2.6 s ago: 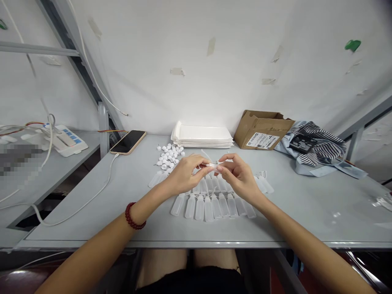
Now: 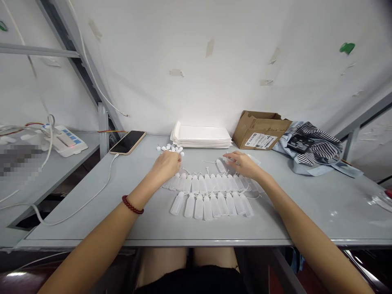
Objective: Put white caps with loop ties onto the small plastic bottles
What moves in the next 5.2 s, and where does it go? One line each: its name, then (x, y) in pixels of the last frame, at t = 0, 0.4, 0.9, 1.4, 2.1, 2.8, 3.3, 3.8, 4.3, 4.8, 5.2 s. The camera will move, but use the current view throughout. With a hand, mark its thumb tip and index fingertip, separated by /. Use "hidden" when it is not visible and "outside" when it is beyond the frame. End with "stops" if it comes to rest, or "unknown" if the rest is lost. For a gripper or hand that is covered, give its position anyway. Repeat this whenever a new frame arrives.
small translucent plastic bottle: (231, 166) (231, 165) (227, 156) (219, 166) (217, 172) (216, 176) (218, 177) (216, 174) (219, 171) (221, 166) (221, 167)
white cap with loop tie: hidden hidden (203, 157) (207, 162) (210, 165) (210, 169) (210, 170) (209, 169) stops
right hand: (228, 162)/(222, 157) (228, 161)/(221, 158) (223, 158)/(221, 155) (214, 168)/(212, 163) (216, 167)/(212, 163) (215, 169)/(209, 165) (214, 169)/(212, 164) (213, 169)/(214, 162) (213, 172)/(215, 165) (215, 169)/(218, 163) (216, 170)/(216, 165)

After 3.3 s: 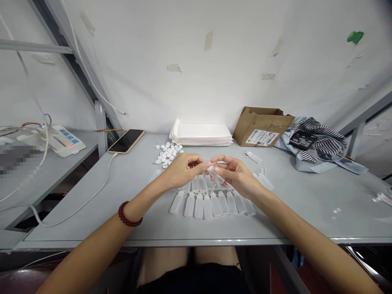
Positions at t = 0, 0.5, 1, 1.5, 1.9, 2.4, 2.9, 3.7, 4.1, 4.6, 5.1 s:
small translucent plastic bottle: (217, 176) (216, 173) (219, 170) (222, 165) (222, 166) (219, 166) (220, 168) (255, 142) (256, 152) (258, 156) (258, 156)
white cap with loop tie: (210, 169) (209, 168) (210, 167) (208, 164) (209, 166) (210, 164) (210, 166) (247, 136) (249, 150) hidden hidden
left hand: (211, 165)/(207, 174) (209, 163)/(203, 172) (211, 162)/(202, 176) (213, 165)/(209, 174) (211, 164)/(208, 177) (211, 166)/(211, 166) (211, 167)/(210, 172) (188, 148)/(189, 144) (172, 151)/(174, 154) (178, 153)/(183, 149) unknown
right hand: (214, 168)/(212, 163) (213, 168)/(213, 161) (213, 171)/(215, 164) (215, 167)/(218, 161) (216, 168)/(215, 164) (215, 168)/(216, 162) (217, 169)/(214, 166) (250, 140)/(252, 139) (253, 149)/(252, 146) (217, 162)/(214, 158) (218, 164)/(215, 160)

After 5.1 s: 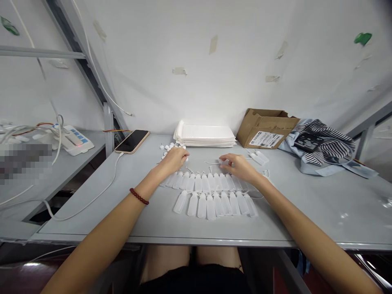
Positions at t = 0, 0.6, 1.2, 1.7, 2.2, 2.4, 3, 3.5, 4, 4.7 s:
small translucent plastic bottle: (225, 165) (227, 159) (220, 164) (220, 167) (219, 168) (220, 169) (222, 171) (222, 171) (225, 170) (262, 153)
white cap with loop tie: hidden (205, 155) (209, 161) (212, 164) (212, 164) (214, 166) (216, 167) (216, 167) (216, 167) (254, 152)
right hand: (221, 165)/(218, 161) (222, 161)/(217, 155) (217, 168)/(213, 161) (219, 160)/(216, 163) (219, 159)/(218, 165) (219, 160)/(218, 166) (218, 161)/(219, 167) (220, 160)/(221, 166) (221, 159)/(222, 166) (257, 147)/(260, 145)

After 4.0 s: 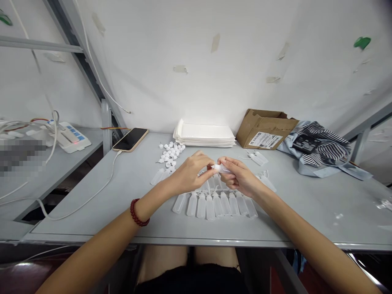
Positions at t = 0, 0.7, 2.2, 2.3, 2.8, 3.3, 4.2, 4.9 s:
small translucent plastic bottle: (225, 170) (261, 154) hidden hidden hidden hidden hidden hidden
white cap with loop tie: (216, 167) (253, 153) hidden hidden hidden hidden hidden hidden
small translucent plastic bottle: (269, 185) (269, 185) (271, 181) (271, 174) (256, 153) (239, 161) (229, 170) (229, 172)
white cap with loop tie: hidden hidden hidden hidden hidden (182, 148) (216, 161) (216, 165)
left hand: (217, 171)/(216, 172) (192, 150)/(192, 139) (179, 144)/(180, 147) (175, 144)/(176, 147) (174, 157)/(176, 158) (184, 151)/(183, 153) (218, 159)/(216, 162) (219, 165)/(220, 164)
right hand: (221, 159)/(222, 166) (257, 148)/(259, 146) (268, 178)/(263, 177) (267, 174)/(264, 171) (248, 151)/(246, 146) (229, 163)/(228, 154) (222, 172)/(221, 168) (225, 168)/(229, 167)

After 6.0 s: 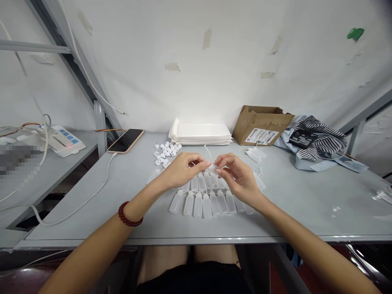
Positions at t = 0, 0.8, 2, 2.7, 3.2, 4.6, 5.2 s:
small translucent plastic bottle: (220, 171) (220, 163) (219, 165) (218, 166) (237, 150) hidden hidden
white cap with loop tie: (211, 167) (209, 161) (208, 163) (208, 164) (229, 144) hidden hidden
left hand: (212, 163)/(207, 173) (209, 158)/(209, 164) (211, 162)/(209, 169) (206, 166)/(208, 167) (193, 155)/(194, 150) (160, 159)/(162, 158) (158, 160)/(163, 159)
right hand: (218, 171)/(220, 171) (219, 166)/(218, 163) (218, 168)/(219, 165) (214, 169)/(214, 168) (229, 151)/(231, 152) (255, 177)/(255, 173) (258, 180)/(254, 178)

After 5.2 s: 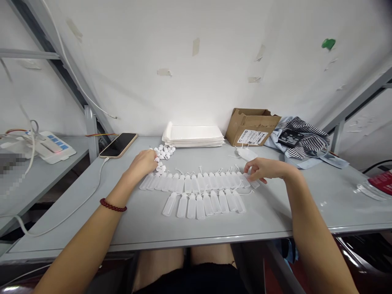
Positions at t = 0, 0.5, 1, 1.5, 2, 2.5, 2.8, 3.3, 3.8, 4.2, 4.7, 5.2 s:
small translucent plastic bottle: (253, 180) (253, 161) (243, 149) (233, 152) (225, 159) (225, 162) (222, 166) (215, 173) stops
white cap with loop tie: hidden hidden hidden (175, 150) (193, 159) (193, 159) (196, 161) (202, 165) (204, 168) (205, 168) (205, 167) (204, 170)
left hand: (152, 164)/(157, 162) (152, 165)/(157, 164) (153, 163)/(156, 163) (173, 150)/(172, 149) (195, 161)/(194, 158) (195, 160)/(194, 158) (198, 162)/(198, 159) (204, 166)/(205, 163) (205, 168)/(204, 166) (206, 170)/(206, 166) (205, 163)/(203, 162) (206, 170)/(208, 173)
right hand: (249, 179)/(246, 178) (247, 163)/(247, 158) (241, 149)/(242, 144) (230, 156)/(232, 150) (223, 162)/(222, 154) (222, 163)/(220, 158) (219, 167)/(220, 159) (213, 176)/(208, 170) (213, 175)/(209, 170) (212, 173)/(209, 169) (211, 174)/(205, 168) (209, 177)/(207, 170)

